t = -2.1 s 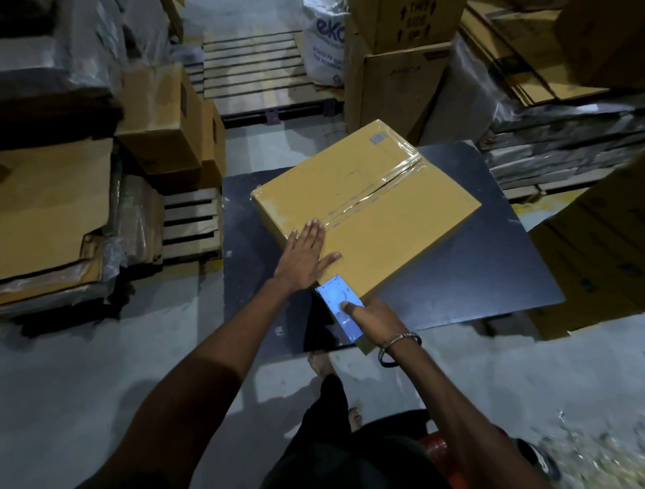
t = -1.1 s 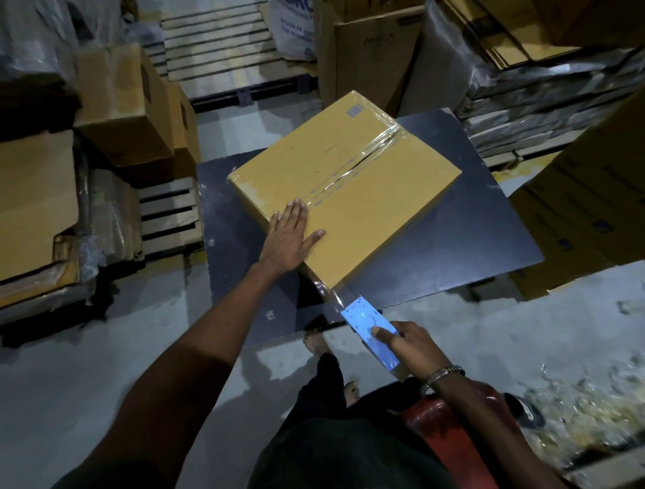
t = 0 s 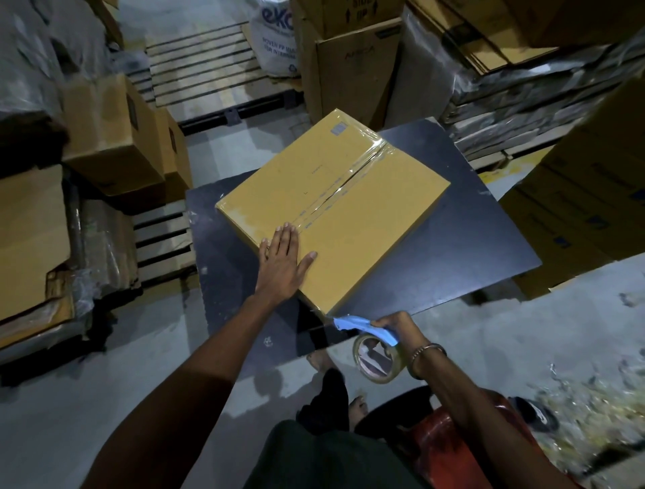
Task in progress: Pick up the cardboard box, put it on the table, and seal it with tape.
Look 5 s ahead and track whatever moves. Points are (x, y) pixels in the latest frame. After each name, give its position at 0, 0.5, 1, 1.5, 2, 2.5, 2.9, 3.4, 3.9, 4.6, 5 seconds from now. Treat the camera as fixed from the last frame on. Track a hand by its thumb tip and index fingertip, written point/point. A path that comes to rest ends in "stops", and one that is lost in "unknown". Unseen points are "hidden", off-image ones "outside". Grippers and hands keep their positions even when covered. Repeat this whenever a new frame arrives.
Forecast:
blue tape dispenser: (372, 344) (412, 298) (427, 278) (434, 280) stops
left hand: (311, 254)/(291, 228) (311, 253)/(291, 229) (312, 253)/(291, 228) (312, 254)/(291, 229) (309, 252)/(291, 229) (299, 278)/(306, 287) (287, 261)/(259, 271) (266, 233)/(242, 240) (235, 207)/(222, 216) (226, 182)/(225, 202) (232, 186)/(231, 198)
right hand: (372, 326)/(370, 334) (411, 295)/(422, 311) (436, 299)/(439, 296) (327, 320)/(324, 256) (312, 313)/(322, 260) (334, 299)/(329, 260) (356, 315)/(327, 262) (348, 282)/(326, 253) (298, 240)/(298, 219) stops

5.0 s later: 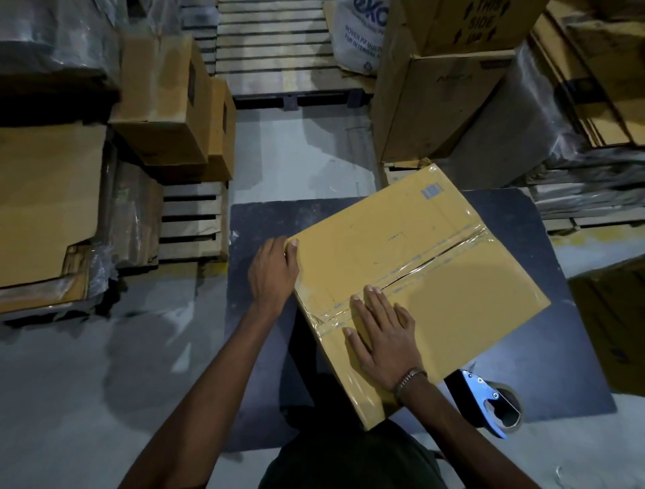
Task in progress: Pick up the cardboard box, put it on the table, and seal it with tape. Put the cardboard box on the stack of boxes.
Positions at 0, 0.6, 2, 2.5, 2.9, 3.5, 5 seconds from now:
yellow-brown Flipkart cardboard box: (408, 282) (408, 282) outside outside outside outside hidden
left hand: (292, 241)/(286, 247) (280, 247)/(285, 258) (644, 212)/(522, 184) outside outside outside (408, 385)/(388, 365)
right hand: (354, 329)/(360, 297) (354, 328)/(357, 296) outside outside unknown

